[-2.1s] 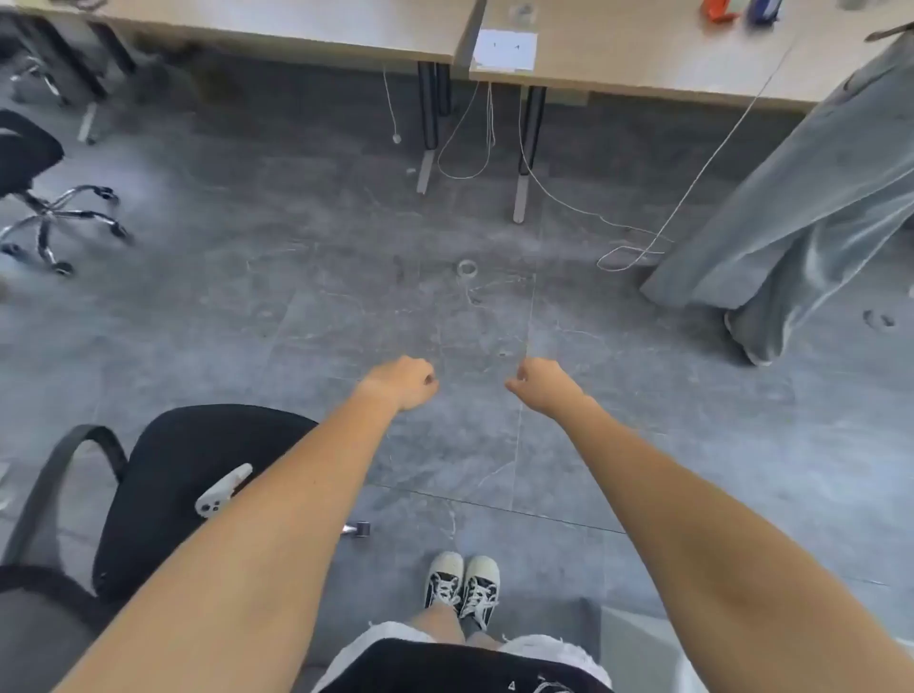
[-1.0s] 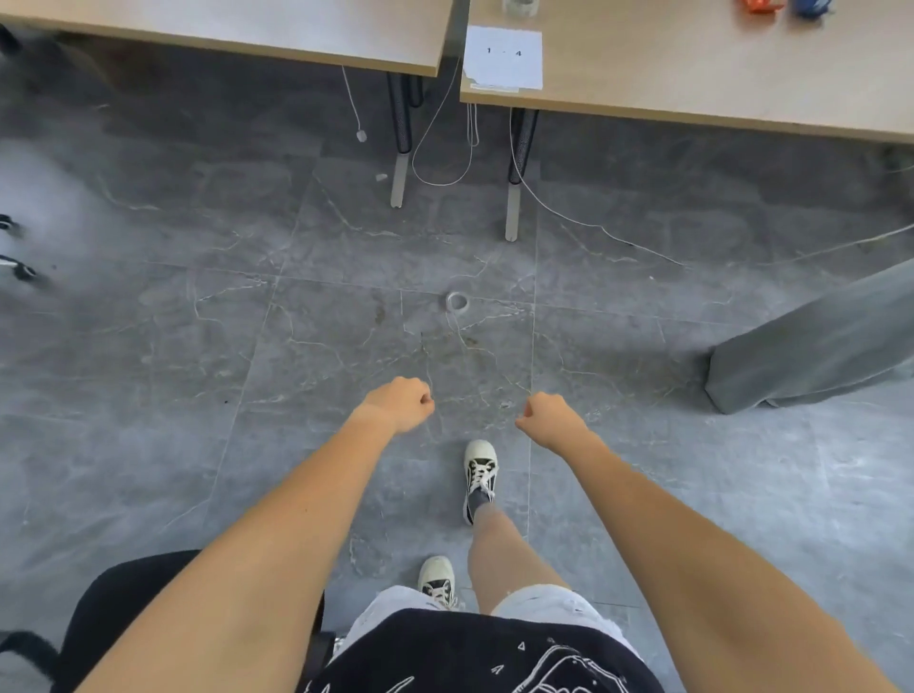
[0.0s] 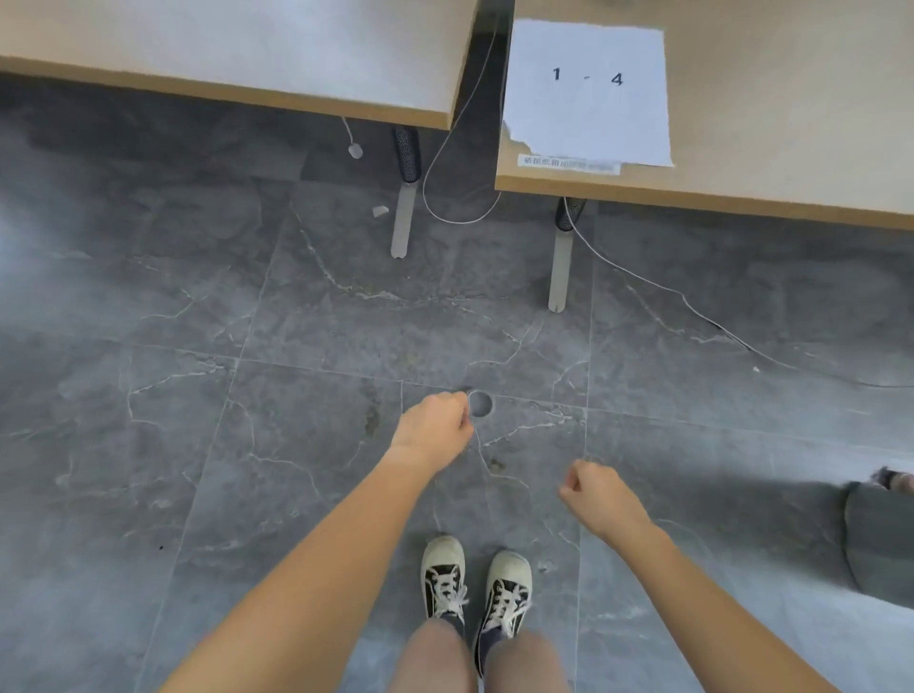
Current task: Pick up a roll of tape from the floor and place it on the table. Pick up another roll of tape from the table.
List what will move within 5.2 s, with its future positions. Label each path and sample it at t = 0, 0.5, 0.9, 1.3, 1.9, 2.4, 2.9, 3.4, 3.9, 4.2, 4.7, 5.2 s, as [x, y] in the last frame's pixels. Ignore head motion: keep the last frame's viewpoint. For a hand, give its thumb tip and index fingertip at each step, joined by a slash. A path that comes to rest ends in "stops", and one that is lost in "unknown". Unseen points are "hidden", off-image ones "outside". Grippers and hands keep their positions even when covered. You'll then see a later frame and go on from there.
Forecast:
clear tape roll with white core: [480, 404] [480, 404] [482, 397] [506, 379] outside outside outside outside outside outside outside outside
left hand: [461, 418]/[459, 414] [497, 412]/[480, 400] [490, 406]/[487, 401] [509, 396]/[503, 397] outside outside outside outside outside outside outside outside
right hand: [568, 488]/[573, 497] [532, 448]/[538, 448] [524, 458]/[530, 458] [522, 476]/[532, 475] [502, 329]/[522, 334] outside outside outside outside outside outside outside

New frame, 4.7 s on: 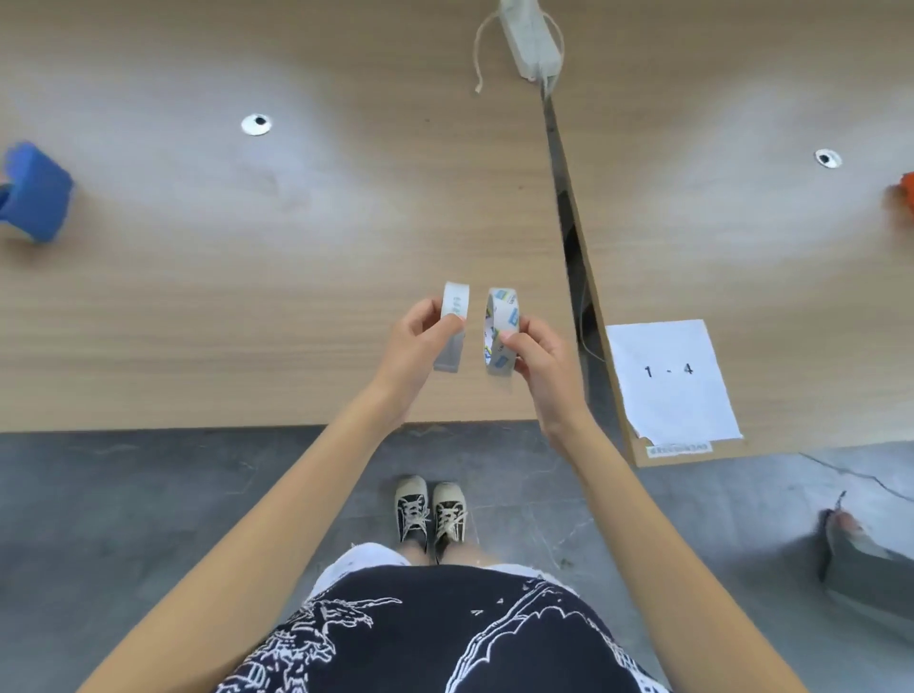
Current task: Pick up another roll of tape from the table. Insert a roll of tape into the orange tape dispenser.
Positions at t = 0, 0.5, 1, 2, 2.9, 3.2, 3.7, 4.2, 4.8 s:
clear tape roll with white core: [453, 326] [300, 353] [139, 389] outside outside outside outside stops
clear tape roll with blue-patterned core: [501, 330] [312, 353] [106, 406] outside outside outside outside stops
left hand: [465, 320]/[465, 319] [247, 359]/[271, 361] [3, 404]/[48, 405] outside outside outside outside outside outside
right hand: [500, 335]/[488, 335] [303, 367]/[293, 372] [78, 420]/[64, 430] outside outside outside outside outside outside

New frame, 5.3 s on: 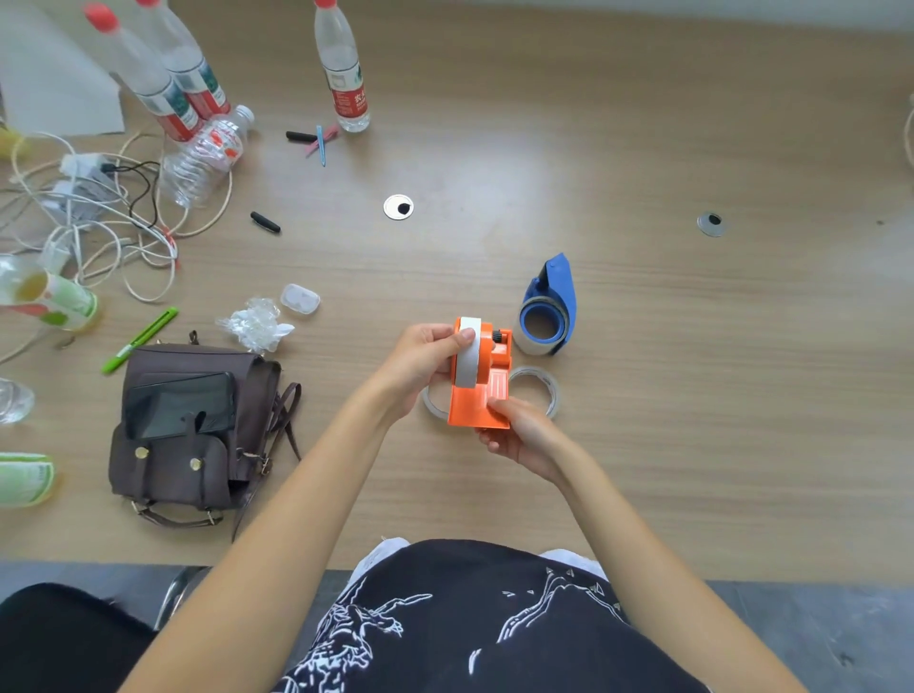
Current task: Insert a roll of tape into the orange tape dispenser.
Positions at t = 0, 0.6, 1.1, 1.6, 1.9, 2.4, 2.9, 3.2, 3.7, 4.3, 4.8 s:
clear tape roll with blue-patterned core: [533, 394] [533, 394] [533, 394] [533, 394] [533, 394] [533, 394] [528, 395] [538, 373] [480, 361] [468, 360] [465, 348]
orange tape dispenser: [481, 376] [480, 382] [455, 378] [468, 374] [463, 380] [463, 387] [455, 398] [461, 401] [487, 383] [487, 379] [482, 370]
thin white tape roll: [467, 351] [469, 358] [663, 324] [649, 355] stops
left hand: [472, 333]/[484, 346] [470, 336]/[485, 350] [442, 337]/[453, 348] [460, 333]/[466, 344] [442, 341]/[460, 351] [443, 349]/[461, 356] [435, 360]/[451, 367] [441, 362]/[458, 368] [463, 339]/[488, 345] [470, 331]/[484, 347] [463, 317]/[479, 336]
right hand: [489, 403]/[479, 408] [461, 375]/[460, 332] [639, 335]/[672, 306] [628, 364]/[663, 338] [602, 349]/[645, 312] [500, 424]/[559, 371] [503, 414]/[553, 372] [509, 385]/[562, 361] [464, 389]/[466, 345] [464, 418]/[457, 396] [466, 402]/[493, 372]

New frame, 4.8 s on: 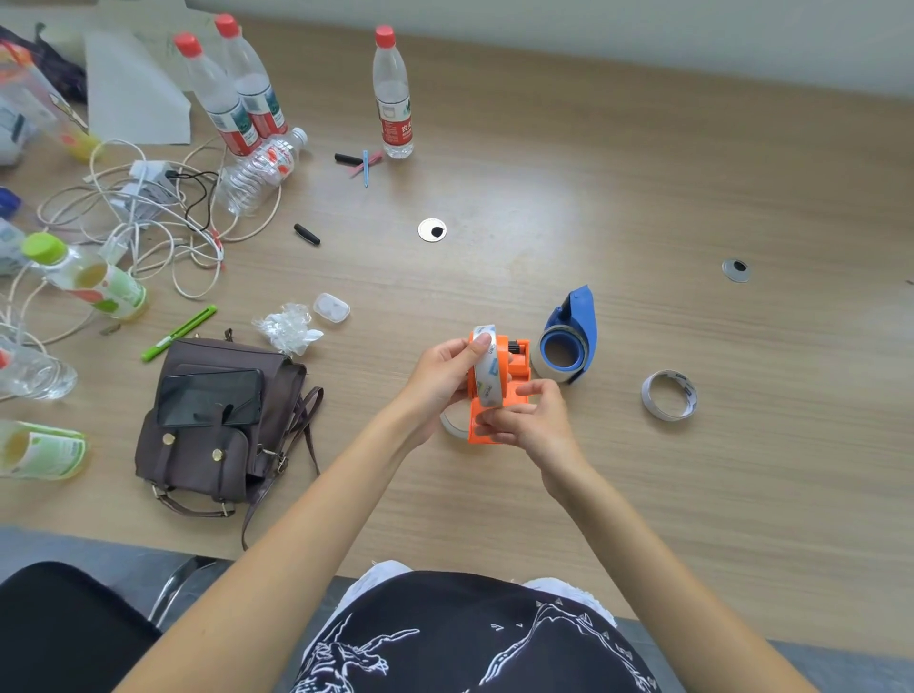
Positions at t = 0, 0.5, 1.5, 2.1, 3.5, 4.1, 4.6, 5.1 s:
clear tape roll with blue-patterned core: [487, 366] [488, 362] [486, 378] [469, 389] [440, 399] [451, 396] [440, 416] [428, 422]
orange tape dispenser: [501, 389] [495, 394] [494, 403] [484, 416] [481, 414] [489, 423] [482, 423] [474, 426]
left hand: [488, 335]/[501, 355] [493, 343]/[502, 357] [503, 359]/[510, 365] [489, 337]/[485, 374] [465, 354]/[475, 386] [460, 367]/[474, 387] [470, 376]/[472, 399] [464, 383]/[459, 407]
right hand: [483, 417]/[512, 391] [479, 398]/[481, 383] [513, 333]/[515, 344] [520, 329]/[526, 346] [510, 332]/[519, 353] [531, 329]/[530, 346] [520, 339]/[526, 359] [532, 330]/[537, 351]

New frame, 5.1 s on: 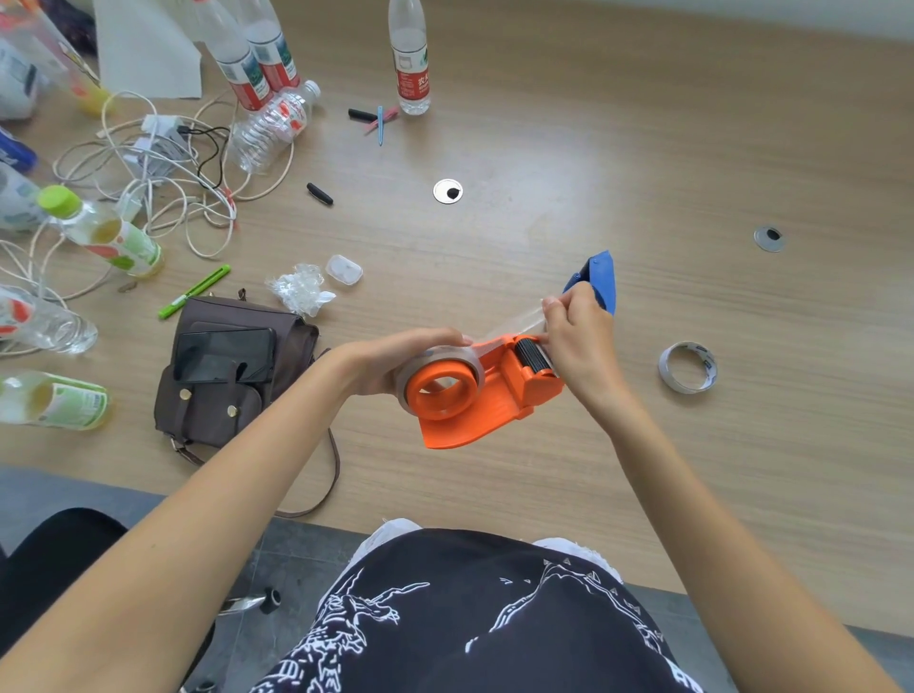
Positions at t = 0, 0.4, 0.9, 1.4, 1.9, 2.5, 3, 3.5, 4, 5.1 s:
clear tape roll with blue-patterned core: [438, 383] [440, 383] [447, 381] [446, 389] [447, 395] [449, 401] [452, 401] [454, 399] stops
orange tape dispenser: [484, 389] [485, 389] [494, 385] [496, 392] [494, 400] [493, 404] [499, 404] [500, 400] [499, 393] [497, 402]
left hand: [475, 345]/[470, 369] [465, 344]/[464, 373] [466, 346]/[471, 361] [465, 356]/[474, 372] [467, 363]/[485, 374] [469, 369]/[484, 376] [475, 371]/[480, 382] [474, 372]/[475, 385] [475, 369]/[463, 388] [483, 378]/[476, 391]
right hand: [548, 292]/[552, 313] [565, 288]/[566, 305] [578, 284]/[553, 282] [540, 321]/[557, 312] [530, 353]/[548, 327] [536, 355]/[543, 329] [560, 331]/[564, 299] [558, 334]/[559, 333] [567, 318]/[565, 323] [538, 358]/[549, 343]

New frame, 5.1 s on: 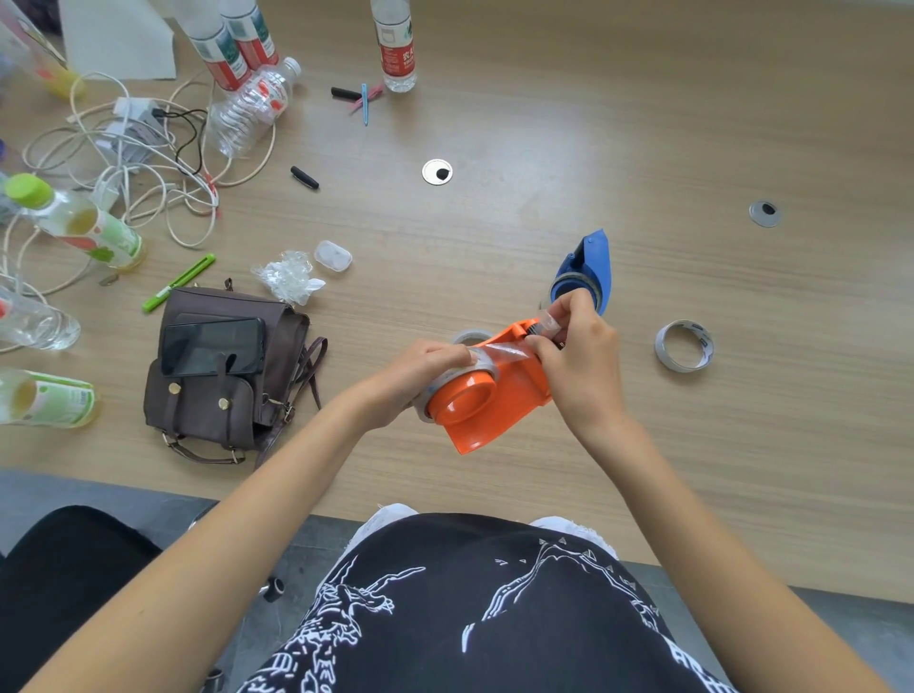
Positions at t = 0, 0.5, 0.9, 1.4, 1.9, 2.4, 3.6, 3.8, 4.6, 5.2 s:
clear tape roll with blue-patterned core: [456, 386] [461, 389] [464, 389] [458, 396] [461, 398] [450, 402] [463, 390] [466, 374] [473, 253] [469, 250]
orange tape dispenser: [494, 386] [497, 389] [500, 389] [500, 390] [505, 388] [495, 390] [508, 374] [509, 354] [486, 242] [483, 233]
left hand: [479, 362]/[472, 375] [479, 361]/[476, 378] [484, 359]/[486, 378] [487, 366]/[476, 391] [491, 369]/[481, 397] [487, 370]/[481, 394] [491, 358]/[499, 370] [492, 335]/[497, 356] [447, 217]/[463, 241] [451, 225]/[475, 238]
right hand: [534, 340]/[545, 324] [536, 325]/[551, 319] [539, 320]/[562, 310] [540, 316]/[543, 319] [548, 319]/[550, 323] [549, 318]/[549, 327] [528, 342]/[536, 341] [506, 334]/[506, 327] [467, 241]/[463, 256] [462, 228]/[473, 232]

